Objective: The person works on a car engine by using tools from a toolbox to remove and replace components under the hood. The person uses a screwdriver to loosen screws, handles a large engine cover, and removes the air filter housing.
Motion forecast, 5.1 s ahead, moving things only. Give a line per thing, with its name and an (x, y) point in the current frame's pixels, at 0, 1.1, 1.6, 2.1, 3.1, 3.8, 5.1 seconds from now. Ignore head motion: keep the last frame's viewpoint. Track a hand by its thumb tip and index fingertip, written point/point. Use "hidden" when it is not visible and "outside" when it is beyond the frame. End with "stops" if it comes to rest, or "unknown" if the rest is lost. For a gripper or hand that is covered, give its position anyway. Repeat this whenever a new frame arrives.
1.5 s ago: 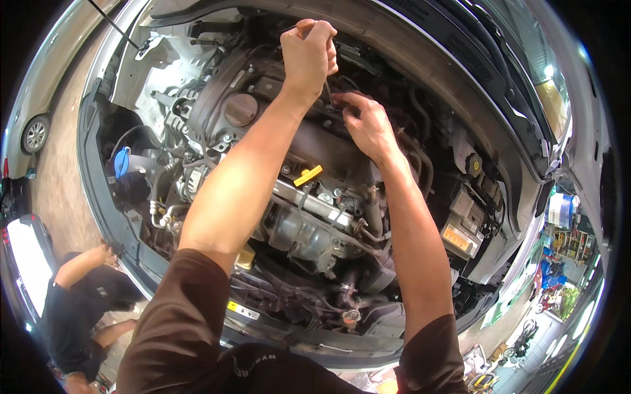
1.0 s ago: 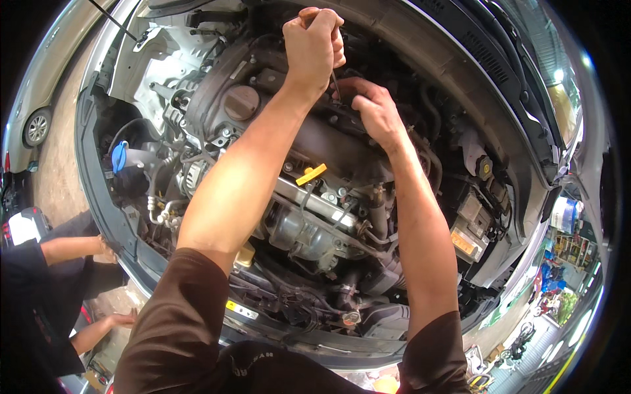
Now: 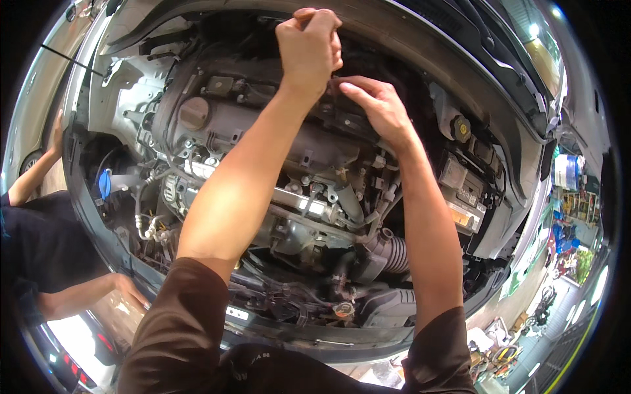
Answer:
orange-handled screwdriver: (326, 73) (316, 83) (323, 80) (368, 100) hidden (342, 94) (152, 303)
black ignition coil wiring harness: (347, 106) (339, 111) (342, 110) (368, 130) (371, 133) (368, 128) (333, 111)
left hand: (332, 17)/(324, 37) (303, 28)/(295, 53) (310, 19)/(307, 43) (363, 46)/(352, 70) (360, 47)/(356, 70) (331, 24)/(310, 53) (166, 306)/(166, 312)
right hand: (343, 87)/(335, 84) (321, 85)/(323, 101) (333, 82)/(332, 94) (367, 104)/(364, 104) (367, 102)/(367, 121) (384, 132)/(382, 113) (340, 112)/(346, 117)

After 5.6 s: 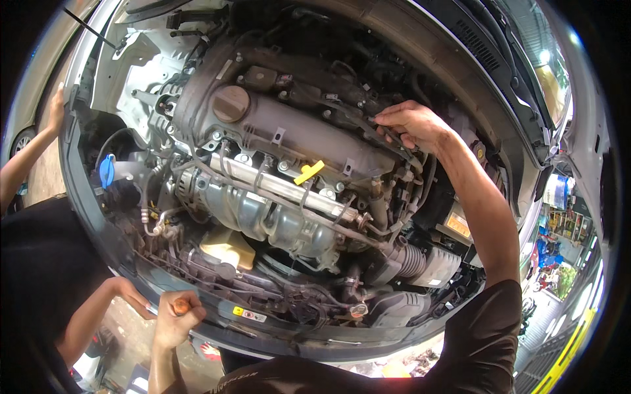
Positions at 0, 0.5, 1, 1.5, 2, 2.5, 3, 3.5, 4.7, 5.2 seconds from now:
orange-handled screwdriver: (180, 307) (165, 316) (166, 312) (179, 309) (162, 315) (161, 288) (274, 91) (278, 85) (189, 77) (222, 80)
black ignition coil wiring harness: (370, 124) (369, 125) (381, 123) (354, 113) (352, 111) (350, 110) (353, 111) (355, 115) (329, 90) (320, 87)
left hand: (202, 311)/(197, 316) (185, 321)/(182, 325) (188, 316)/(182, 319) (198, 313)/(191, 316) (178, 319)/(175, 323) (181, 285)/(175, 285) (318, 99)/(321, 93) (326, 101)/(321, 99) (227, 71)/(222, 64) (276, 84)/(276, 74)
right hand: (379, 120)/(376, 125) (381, 122)/(378, 125) (403, 100)/(403, 97) (335, 95)/(345, 98) (341, 98)/(346, 102) (338, 98)/(344, 104) (340, 96)/(346, 111) (343, 98)/(341, 100) (322, 73)/(327, 77) (297, 79)/(302, 92)

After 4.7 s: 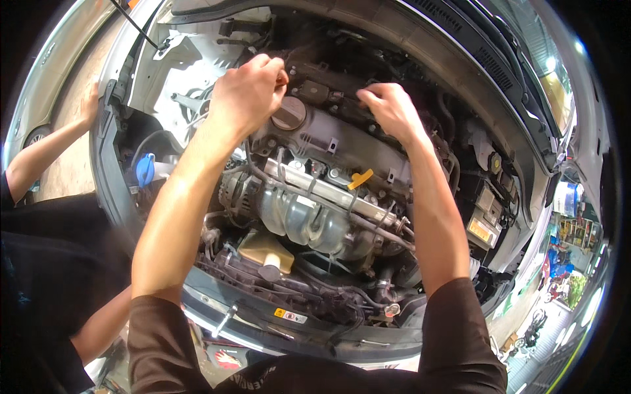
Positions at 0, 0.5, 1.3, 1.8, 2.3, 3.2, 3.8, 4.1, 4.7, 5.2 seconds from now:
orange-handled screwdriver: (246, 85) (273, 91) (314, 90) (319, 56) (318, 57) (308, 71) (321, 88) (352, 72) (199, 248) (189, 336)
black ignition coil wiring harness: (370, 106) (361, 102) (362, 105) (354, 100) (353, 101) (353, 104) (362, 102) (391, 95) (486, 141) (464, 127)
left hand: (284, 83)/(278, 75) (324, 98)/(323, 89) (327, 104)/(318, 94) outside/(315, 23) outside/(312, 30) (269, 16)/(283, 33) (326, 100)/(324, 90) (353, 85)/(352, 77) (220, 252)/(214, 239) (211, 336)/(205, 327)
right hand: (365, 91)/(367, 94) (343, 95)/(346, 107) (342, 92)/(345, 105) (337, 108)/(343, 88) (338, 106)/(341, 91) (342, 102)/(349, 96) (341, 97)/(346, 106) (383, 86)/(382, 99) (532, 162)/(525, 154) (455, 138)/(475, 124)

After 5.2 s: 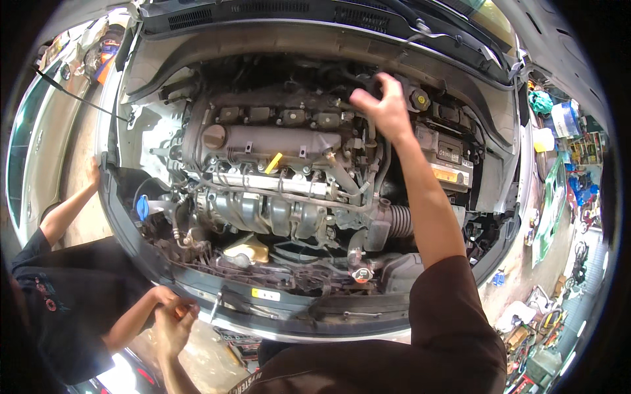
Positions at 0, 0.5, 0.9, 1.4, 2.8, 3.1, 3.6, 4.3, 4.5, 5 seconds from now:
orange-handled screwdriver: (180, 311) (209, 321) (217, 332) (219, 366) (211, 362) (230, 373) (272, 316) (273, 315) (276, 315) (288, 324)
black ignition coil wiring harness: (363, 83) (322, 90) (378, 92) (356, 100) (356, 100) hidden hidden hidden hidden hidden
left hand: (196, 309)/(194, 305) (221, 322)/(217, 318) (230, 333)/(225, 329) (230, 364)/(227, 363) (219, 361)/(219, 361) (237, 367)/(238, 368) (285, 318)/(287, 311) (283, 320)/(287, 308) (276, 327)/(280, 310) (333, 334)/(332, 325)
right hand: (366, 96)/(389, 75) (373, 117)/(358, 96) (380, 107)/(379, 92) (337, 131)/(321, 116) (424, 128)/(427, 108) (508, 271)/(519, 236) (424, 326)/(425, 318) (497, 298)/(498, 289) (508, 268)/(509, 259) (496, 238)/(501, 228)

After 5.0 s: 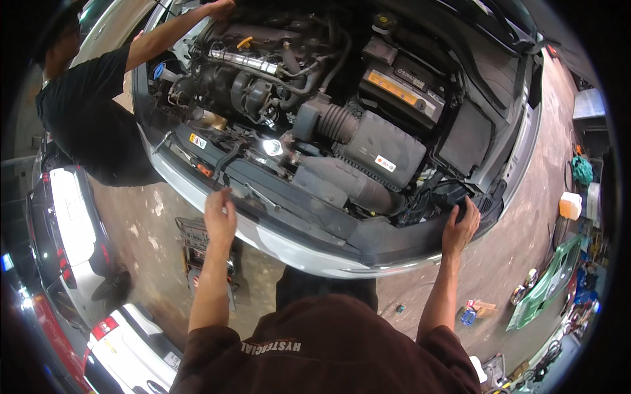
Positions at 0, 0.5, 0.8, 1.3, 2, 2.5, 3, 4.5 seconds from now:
ratchet wrench with socket: (162, 143) (162, 143) (162, 143) (162, 143) (159, 157) (168, 234) (274, 334) (218, 292)
left hand: (227, 202)/(229, 191) (193, 186)/(191, 181) (210, 162)/(195, 159) (191, 146)/(185, 147) (154, 150)/(154, 156) (151, 242)/(158, 244) (264, 338)/(271, 341) (209, 288)/(217, 293)
right hand: (460, 206)/(470, 196) (461, 202)/(471, 195) (461, 200)/(471, 194) (463, 204)/(472, 196) (460, 207)/(470, 198) (463, 195)/(472, 186) (462, 185)/(473, 177) (347, 181)/(364, 175)

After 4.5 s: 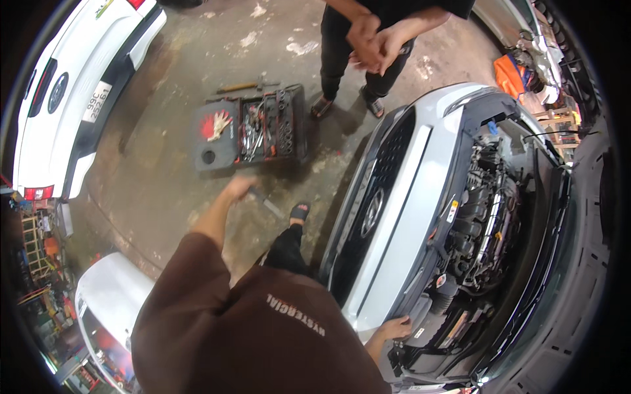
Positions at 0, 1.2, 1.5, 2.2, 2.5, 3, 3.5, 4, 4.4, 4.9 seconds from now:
ratchet wrench with socket: (261, 198) (360, 304) (408, 310) (473, 308) (469, 315) (476, 310) (477, 312) (479, 314) (481, 315) (458, 311)
left hand: (256, 177)/(253, 189) (376, 280)/(365, 282) (430, 288)/(419, 288) (467, 311)/(468, 299) (460, 317)/(464, 306) (453, 327)/(459, 319) (455, 330)/(456, 322) (455, 336)/(460, 323) (458, 319)/(462, 312) (458, 314)/(460, 306)
right hand: (408, 317)/(409, 322) (393, 371)/(398, 373) (391, 368)/(395, 371) stops

